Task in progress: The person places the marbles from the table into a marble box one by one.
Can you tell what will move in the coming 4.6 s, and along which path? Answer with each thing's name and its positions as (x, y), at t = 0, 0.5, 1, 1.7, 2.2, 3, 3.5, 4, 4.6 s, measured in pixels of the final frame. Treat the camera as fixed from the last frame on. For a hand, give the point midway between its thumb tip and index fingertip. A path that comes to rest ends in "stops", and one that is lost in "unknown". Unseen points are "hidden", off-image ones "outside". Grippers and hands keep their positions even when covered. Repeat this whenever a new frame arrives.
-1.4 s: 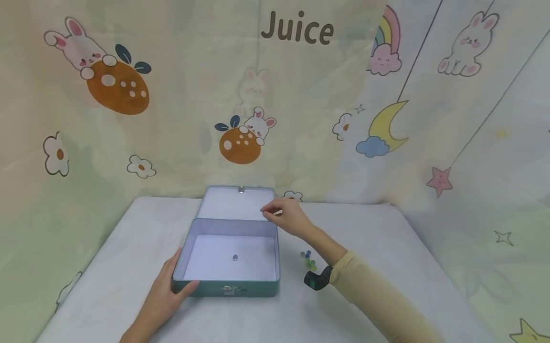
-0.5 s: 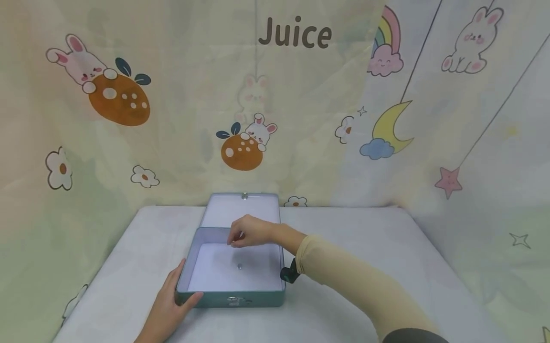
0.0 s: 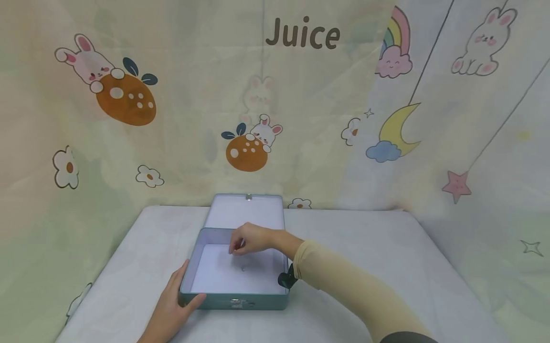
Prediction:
light green glass marble: (230, 252) (233, 257) (230, 258) (249, 281) (249, 281) (249, 281) hidden hidden hidden
right hand: (234, 256) (238, 261) (236, 262) (278, 236) (317, 248) (321, 262) stops

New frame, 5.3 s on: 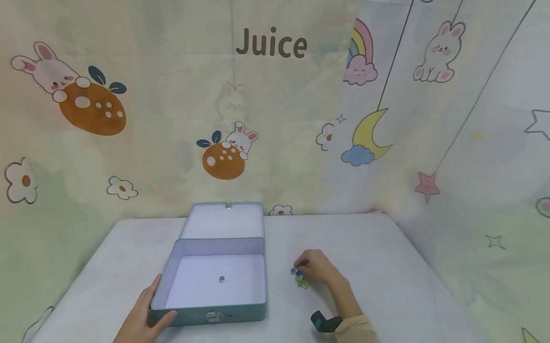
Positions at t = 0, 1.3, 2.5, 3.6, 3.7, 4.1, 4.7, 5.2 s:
blue glass marble: (297, 269) (293, 257) (246, 254) (228, 267) (226, 268) (223, 268) stops
right hand: (299, 270) (295, 260) (249, 260) (232, 273) (232, 273) (229, 274) (226, 277) (225, 269)

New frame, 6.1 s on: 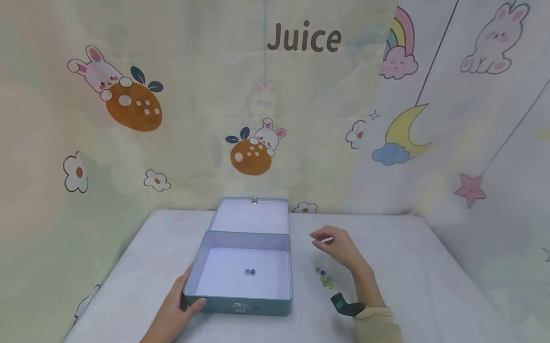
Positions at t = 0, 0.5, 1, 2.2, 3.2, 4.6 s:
gray-green glass marble: (318, 270) (318, 270) (318, 270) (313, 262) (311, 260) (244, 259)
right hand: (314, 239) (317, 260) (315, 268) (313, 264) (312, 261) (249, 264)

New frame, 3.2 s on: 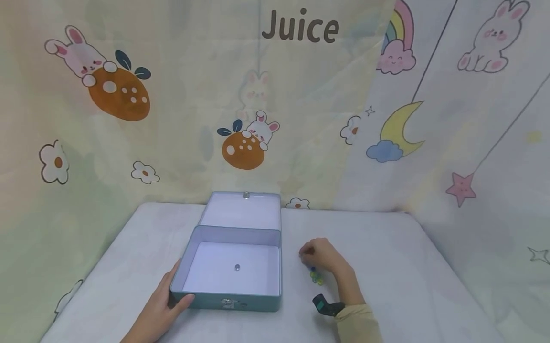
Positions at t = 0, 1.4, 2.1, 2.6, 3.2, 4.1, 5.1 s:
gray-green glass marble: (302, 257) (235, 256) (229, 256) (228, 259) (234, 260) stops
right hand: (303, 258) (240, 261) (232, 259) (230, 261) (234, 253) (322, 284) (324, 290)

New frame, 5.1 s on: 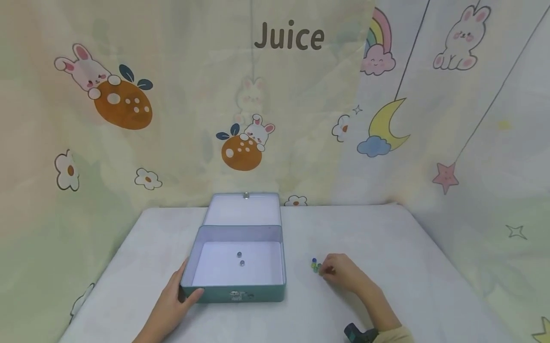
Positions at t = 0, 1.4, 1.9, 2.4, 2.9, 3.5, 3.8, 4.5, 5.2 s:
yellow-green glass marble: (321, 272) (271, 223) (244, 224) (233, 223) (222, 231) (223, 240) (224, 244) (226, 257) (226, 257)
right hand: (324, 278) (283, 231) (256, 237) (235, 242) (224, 248) (228, 255) (228, 257) (256, 239) (321, 268)

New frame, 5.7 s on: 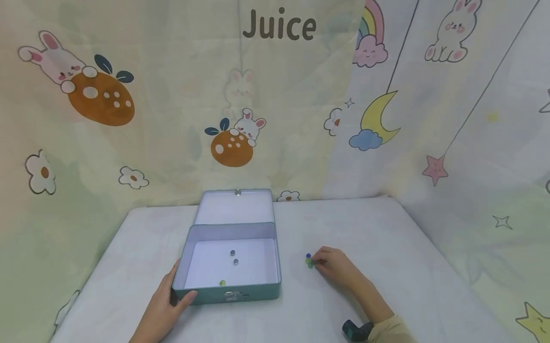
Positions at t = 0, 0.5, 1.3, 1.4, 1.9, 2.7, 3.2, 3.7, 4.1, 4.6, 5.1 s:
dark green glass marble: (314, 261) (314, 261) (311, 256) (308, 252) (283, 237) (234, 244) (226, 243) (229, 246) (232, 248) (229, 252) (225, 264)
right hand: (315, 266) (315, 266) (312, 261) (310, 257) (285, 242) (238, 248) (229, 247) (233, 250) (235, 252) (232, 255) (246, 244)

